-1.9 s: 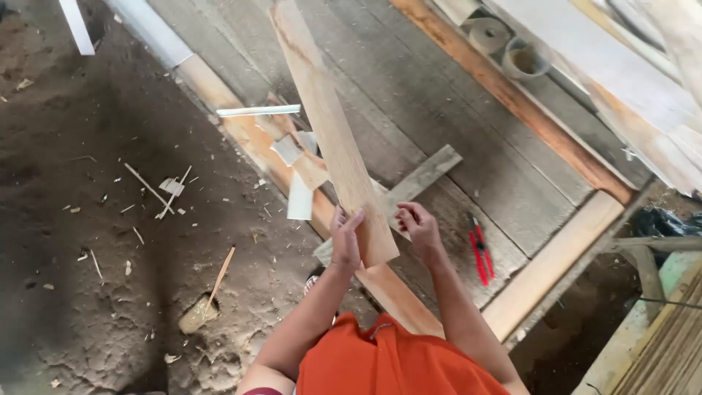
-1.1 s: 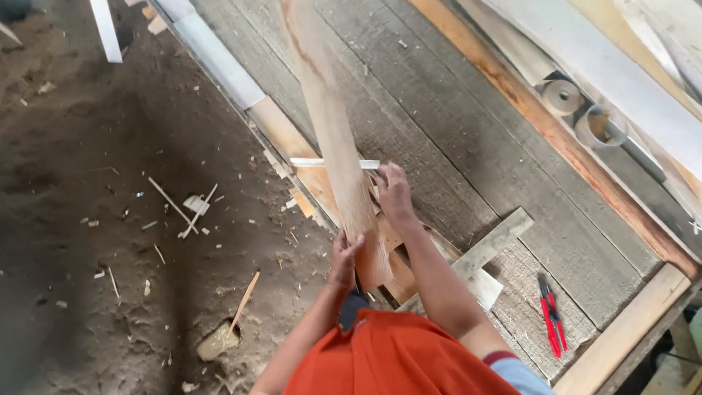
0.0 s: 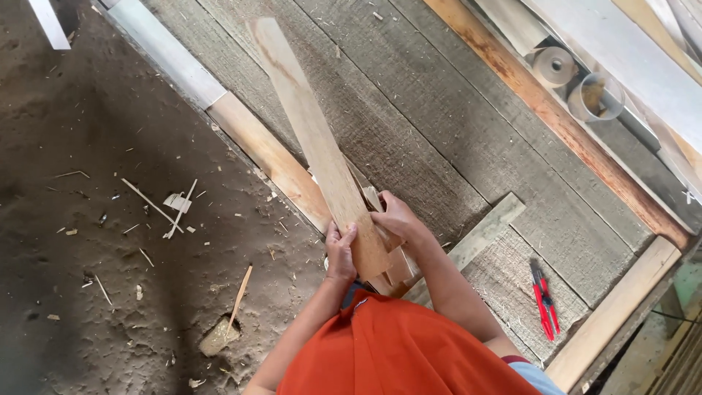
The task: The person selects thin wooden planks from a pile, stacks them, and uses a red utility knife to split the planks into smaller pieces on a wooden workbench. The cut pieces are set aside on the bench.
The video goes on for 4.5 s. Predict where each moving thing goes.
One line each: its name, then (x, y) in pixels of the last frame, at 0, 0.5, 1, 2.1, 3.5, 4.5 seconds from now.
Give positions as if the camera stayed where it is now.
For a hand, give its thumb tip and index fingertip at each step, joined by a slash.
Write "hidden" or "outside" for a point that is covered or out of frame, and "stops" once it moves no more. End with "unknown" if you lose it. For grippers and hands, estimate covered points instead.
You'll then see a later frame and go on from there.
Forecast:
long tan veneer strip with brown streak: (320, 151) (336, 111) (341, 108) (339, 124) (658, 307) outside
bunch of veneer scraps: (384, 233) (388, 219) (390, 222) (415, 291) outside outside
left hand: (354, 223)/(348, 217) (375, 217)/(371, 205) (382, 212)/(378, 200) (387, 233)/(385, 226) outside/(632, 374) outside
right hand: (366, 218)/(374, 205) (378, 205)/(371, 198) (418, 199)/(411, 227) (431, 259)/(425, 234) outside/(658, 384) outside

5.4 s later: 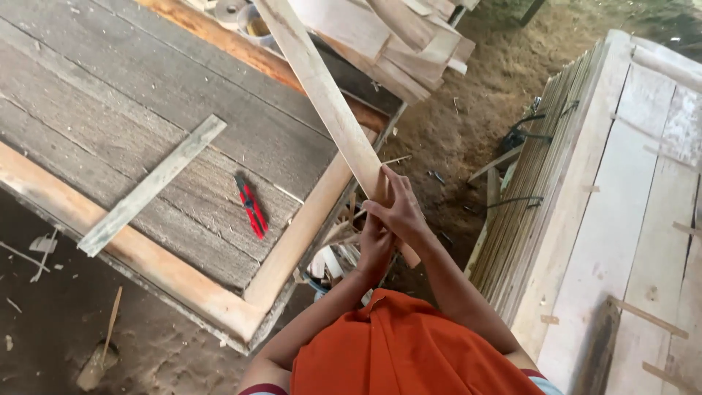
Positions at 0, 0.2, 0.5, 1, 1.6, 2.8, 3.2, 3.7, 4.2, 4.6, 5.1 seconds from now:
long tan veneer strip with brown streak: (332, 110) (323, 80) (322, 45) outside outside hidden hidden hidden hidden hidden hidden
long white veneer strip: outside outside outside outside outside outside outside (193, 9) (171, 44) stops
left hand: (401, 218)/(381, 189) (390, 207)/(376, 177) (378, 171)/(379, 151) (404, 71)/(401, 45) (375, 44)/(350, 49) (383, 14)/(367, 15) (371, 31)/(359, 30) (322, 69)/(296, 91) (348, 69)/(329, 61) outside (348, 9)/outside
right hand: (362, 209)/(382, 167) (357, 189)/(381, 147) (362, 149)/(383, 113) (412, 38)/(425, 1) outside (365, 9)/outside (355, 14)/(354, 12) (315, 65)/(304, 44) (380, 49)/(374, 6) (396, 16)/(384, 6) (376, 15)/(374, 4)

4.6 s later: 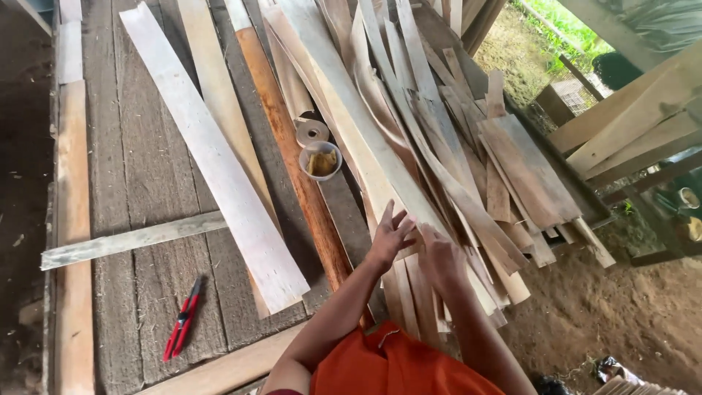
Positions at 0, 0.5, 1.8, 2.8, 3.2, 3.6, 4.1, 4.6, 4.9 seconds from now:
wide grey-green veneer strip: (367, 137) (346, 166) (252, 252) stops
long cream veneer strip: hidden (339, 97) (335, 116) (234, 175) stops
long split pale veneer strip: hidden hidden (401, 156) (381, 143) (354, 127) (290, 160) (263, 156) stops
twisted split cream veneer strip: hidden hidden (374, 96) (374, 96) (374, 96) (374, 96) (374, 139) (381, 126) (378, 130)
left hand: (415, 217)/(388, 201) (362, 230)/(340, 200) (353, 202)/(338, 200) (395, 233)/(391, 218) (393, 220)/(389, 204) (305, 217)/(290, 205) (339, 230)/(348, 214) (374, 246)/(365, 232) (376, 235)/(368, 224)
right hand: (424, 248)/(422, 228) (392, 246)/(406, 226) (377, 232)/(383, 223) (422, 221)/(440, 201) (404, 223)/(421, 195) (342, 231)/(343, 196) (394, 232)/(399, 214) (425, 219)/(427, 203) (410, 232)/(412, 208)

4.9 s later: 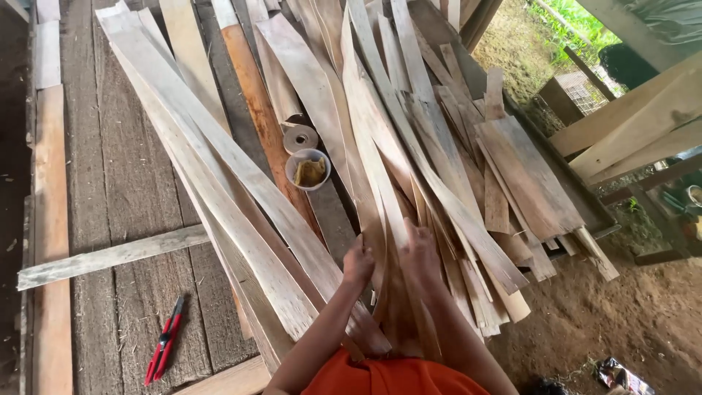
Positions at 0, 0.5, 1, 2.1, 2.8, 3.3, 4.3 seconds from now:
twisted split cream veneer strip: (371, 137) (387, 136) (368, 128) hidden (362, 158) (364, 142) (376, 145)
wide wavy pale veneer strip: hidden hidden hidden (371, 173) (423, 170) (443, 178) (443, 178)
veneer strip with small dark knot: (329, 132) (329, 132) (359, 158) (312, 142) (312, 142) (341, 145) (347, 177)
left hand: (369, 248)/(361, 236) (387, 255)/(391, 249) (390, 244)/(383, 239) (369, 245)/(359, 222) (381, 259)/(370, 237) (377, 249)/(372, 239) (360, 247)/(349, 237)
right hand: (404, 247)/(406, 222) (406, 250)/(404, 219) (424, 243)/(411, 221) (392, 239)/(400, 209) (452, 233)/(454, 201) (404, 279)/(397, 249) (431, 258)/(418, 227)

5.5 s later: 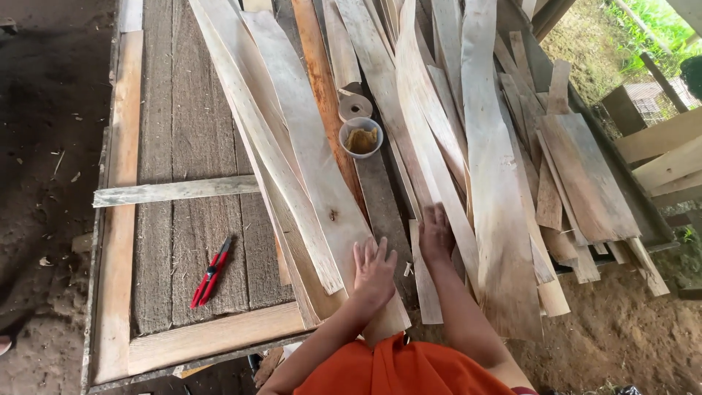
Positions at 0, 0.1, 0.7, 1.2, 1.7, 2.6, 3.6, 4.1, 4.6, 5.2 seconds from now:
twisted split cream veneer strip: (426, 121) (426, 121) (426, 121) (426, 121) (426, 121) (426, 121) (426, 121) (426, 121) (430, 121) (447, 123)
wide wavy pale veneer strip: (491, 165) (491, 165) (491, 165) (491, 165) (491, 165) (491, 165) (491, 165) (491, 165) (477, 131) (473, 119)
veneer strip with large round knot: (395, 121) (395, 121) (407, 135) (397, 118) (405, 121) (309, 178) (284, 202) (282, 179) stops
left hand: (382, 281)/(394, 255) (379, 284)/(389, 258) (382, 281)/(388, 258) (384, 283)/(387, 259) (389, 277)/(389, 257) (333, 283)/(325, 263) (338, 300)/(320, 263) (483, 277)/(481, 256) (511, 238)/(459, 220) (490, 236)/(473, 216)
right hand: (421, 223)/(427, 208) (420, 222)/(431, 207) (450, 205)/(453, 197) (422, 226)/(431, 205) (440, 203)/(441, 195) (358, 249)/(367, 240) (361, 299)/(363, 281) (517, 255)/(537, 240) (469, 273)/(470, 261) (488, 248)/(496, 232)

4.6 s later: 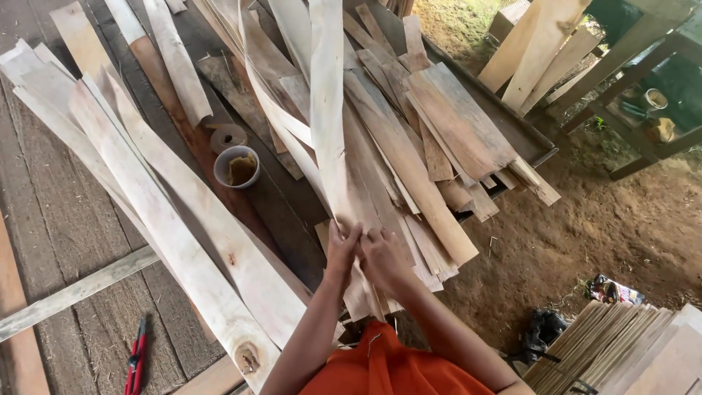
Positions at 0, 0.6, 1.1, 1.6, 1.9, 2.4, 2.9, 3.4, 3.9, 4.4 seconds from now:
twisted split cream veneer strip: (287, 126) (290, 126) (282, 105) (282, 105) (282, 105) (282, 105) (282, 105) hidden hidden hidden
long tan-brown veneer piece: (411, 170) (411, 170) (411, 170) (393, 135) (390, 131) (394, 141) (412, 112) (429, 161) stops
narrow light wood sliver: hidden hidden (391, 240) (410, 118) (411, 118) (408, 119) (389, 93) hidden hidden hidden
bunch of short grey veneer pieces: hidden hidden hidden (363, 170) (363, 170) (363, 170) (363, 153) (309, 130) (288, 171) (285, 164)
left hand: (373, 218)/(337, 213) (358, 221)/(345, 206) (374, 217)/(330, 190) (388, 235)/(393, 220) (401, 235)/(394, 215) (374, 235)/(379, 207) (357, 233)/(358, 199) (364, 195)/(344, 185) (343, 213)/(322, 205) (347, 214)/(323, 201)
right hand: (359, 261)/(360, 248) (372, 229)/(378, 210) (380, 218)/(377, 209) (438, 205)/(437, 186) (427, 206)/(413, 185) (411, 198)/(417, 181) (431, 182)/(429, 177) (398, 203)/(402, 219) (394, 196)/(401, 194) (431, 179)/(434, 181)

